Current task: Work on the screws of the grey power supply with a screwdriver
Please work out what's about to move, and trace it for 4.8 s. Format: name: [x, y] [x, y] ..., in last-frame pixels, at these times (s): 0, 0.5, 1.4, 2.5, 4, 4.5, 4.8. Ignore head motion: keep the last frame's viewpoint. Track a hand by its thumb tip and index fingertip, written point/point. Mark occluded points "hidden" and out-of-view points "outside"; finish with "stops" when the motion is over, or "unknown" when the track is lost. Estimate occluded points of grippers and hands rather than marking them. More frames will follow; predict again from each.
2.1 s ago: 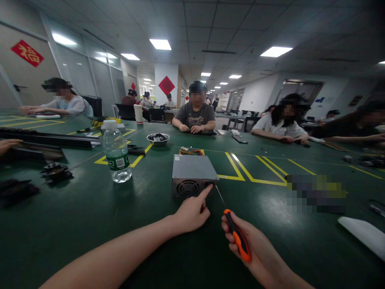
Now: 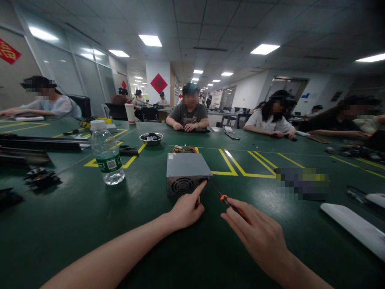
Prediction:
orange and black screwdriver: [229, 203] [226, 200] [225, 203] [228, 199] [239, 195] stops
right hand: [229, 219]/[223, 214] [230, 216]/[226, 210] [230, 218]/[224, 214] [229, 213]/[232, 205] [243, 201]/[244, 194] stops

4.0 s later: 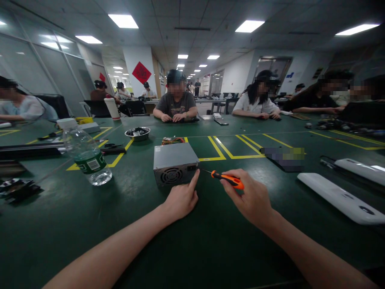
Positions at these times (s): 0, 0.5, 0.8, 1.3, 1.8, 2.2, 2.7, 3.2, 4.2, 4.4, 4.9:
orange and black screwdriver: [220, 177] [220, 177] [221, 176] [224, 178] [224, 177] [221, 177] [215, 180] [216, 180] [206, 187] [201, 191] [209, 188]
left hand: [195, 193]/[198, 170] [196, 193]/[198, 170] [197, 192]/[197, 169] [197, 192]/[198, 170] [197, 191]/[198, 172] [196, 190]/[194, 170] [193, 189]/[193, 169] [192, 190]/[193, 168] [190, 189]/[191, 169] stops
right hand: [224, 181]/[226, 175] [224, 181]/[225, 175] [226, 180]/[227, 174] [229, 181]/[227, 176] [229, 182]/[228, 177] [226, 184]/[224, 177] [221, 191]/[215, 186] [220, 189]/[219, 183] [208, 200]/[208, 192] [205, 205]/[202, 193] [213, 199]/[215, 188]

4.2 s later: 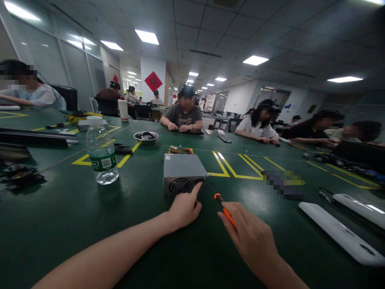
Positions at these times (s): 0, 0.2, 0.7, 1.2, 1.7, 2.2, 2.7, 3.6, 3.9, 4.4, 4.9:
orange and black screwdriver: [221, 203] [216, 206] [222, 204] [221, 209] [219, 211] [221, 210] [224, 210] [225, 211] stops
left hand: [198, 203]/[200, 182] [197, 202]/[200, 181] [196, 202]/[200, 181] [195, 201]/[200, 182] [196, 195]/[201, 184] [195, 194]/[202, 183] [191, 192]/[201, 185] [191, 195]/[201, 186] [192, 195]/[202, 186] [195, 198]/[207, 187] [197, 199]/[206, 186]
right hand: [223, 216]/[221, 208] [220, 222]/[217, 209] [228, 216]/[228, 205] [225, 221]/[224, 208] [222, 223]/[218, 214] [224, 224]/[220, 215] [226, 225]/[222, 213] [231, 223]/[228, 215] [230, 225]/[230, 214] [236, 220]/[233, 215] [238, 221]/[235, 217]

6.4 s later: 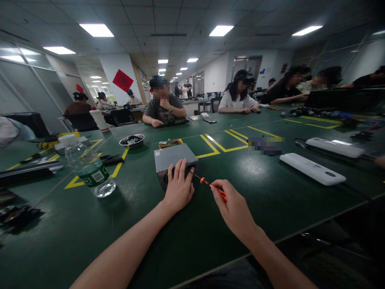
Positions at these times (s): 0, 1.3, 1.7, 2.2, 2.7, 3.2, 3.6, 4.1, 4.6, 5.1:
orange and black screwdriver: [207, 183] [199, 186] [198, 184] [202, 181] [201, 183] [201, 181] [201, 179] [200, 181] [195, 191] [197, 187]
right hand: [215, 190]/[212, 187] [203, 197]/[195, 192] [206, 194]/[196, 190] [210, 195]/[202, 192] [205, 195]/[197, 193] [207, 190]/[199, 190] [208, 190]/[200, 188] [207, 193]/[198, 192] [199, 202]/[193, 202] [203, 196]/[196, 196]

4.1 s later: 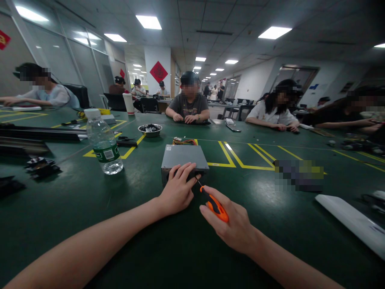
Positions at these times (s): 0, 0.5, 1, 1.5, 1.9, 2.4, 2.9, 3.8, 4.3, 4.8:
orange and black screwdriver: [205, 194] [196, 203] [199, 200] [201, 199] [205, 196] [204, 197] [203, 198] [222, 200] [222, 197] [221, 196]
left hand: [190, 189]/[201, 177] [187, 193]/[199, 179] [186, 195]/[199, 180] [187, 195]/[200, 181] [186, 196]/[198, 180] [186, 196]/[197, 183] [187, 180]/[192, 169] [186, 179]/[193, 169] [186, 189]/[199, 179] [187, 191]/[199, 180]
right hand: [209, 211]/[199, 207] [197, 218]/[190, 216] [204, 212]/[196, 210] [208, 213]/[198, 210] [210, 210]/[204, 208] [209, 211]/[204, 210] [207, 213]/[201, 213] [225, 213]/[222, 212] [225, 209]/[221, 207] [224, 209]/[219, 207]

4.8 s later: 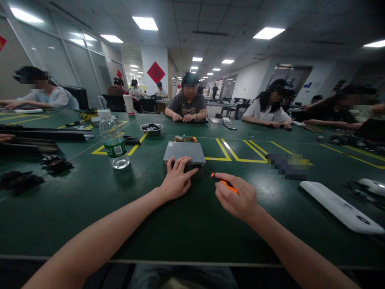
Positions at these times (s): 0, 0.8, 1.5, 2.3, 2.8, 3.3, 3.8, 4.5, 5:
orange and black screwdriver: [217, 179] [210, 184] [211, 184] [208, 186] [209, 184] stops
right hand: [219, 189]/[215, 187] [211, 197]/[202, 191] [210, 195]/[207, 192] [208, 205]/[201, 195] [209, 204]/[204, 194] [209, 205]/[206, 198] [207, 200]/[208, 194] [211, 196]/[206, 192] [211, 193]/[207, 190]

